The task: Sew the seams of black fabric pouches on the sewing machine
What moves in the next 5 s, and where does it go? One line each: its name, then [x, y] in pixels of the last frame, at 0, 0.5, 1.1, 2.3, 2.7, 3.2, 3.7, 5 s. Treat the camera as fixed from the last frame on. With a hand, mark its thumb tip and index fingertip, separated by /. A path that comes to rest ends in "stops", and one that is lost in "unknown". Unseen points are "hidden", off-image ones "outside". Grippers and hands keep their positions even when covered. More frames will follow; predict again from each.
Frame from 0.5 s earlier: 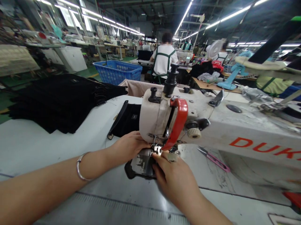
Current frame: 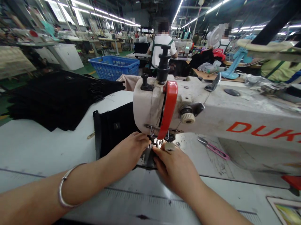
black fabric pouch: [118, 128] [115, 180] [118, 177] [116, 160] [120, 144] [121, 132] [122, 125] [122, 129]
left hand: [146, 147]/[152, 148] [136, 155]/[146, 147] [140, 153]/[152, 146] [143, 199]/[151, 182] [145, 173]/[151, 165] [149, 155]/[152, 149] [145, 150]/[148, 152] [152, 145]/[152, 149]
right hand: [158, 159]/[152, 149] [157, 161]/[150, 154] [159, 164]/[152, 162] [158, 177]/[148, 181] [165, 166]/[148, 160] [166, 160]/[153, 151] [168, 147]/[170, 150] [161, 150]/[156, 149]

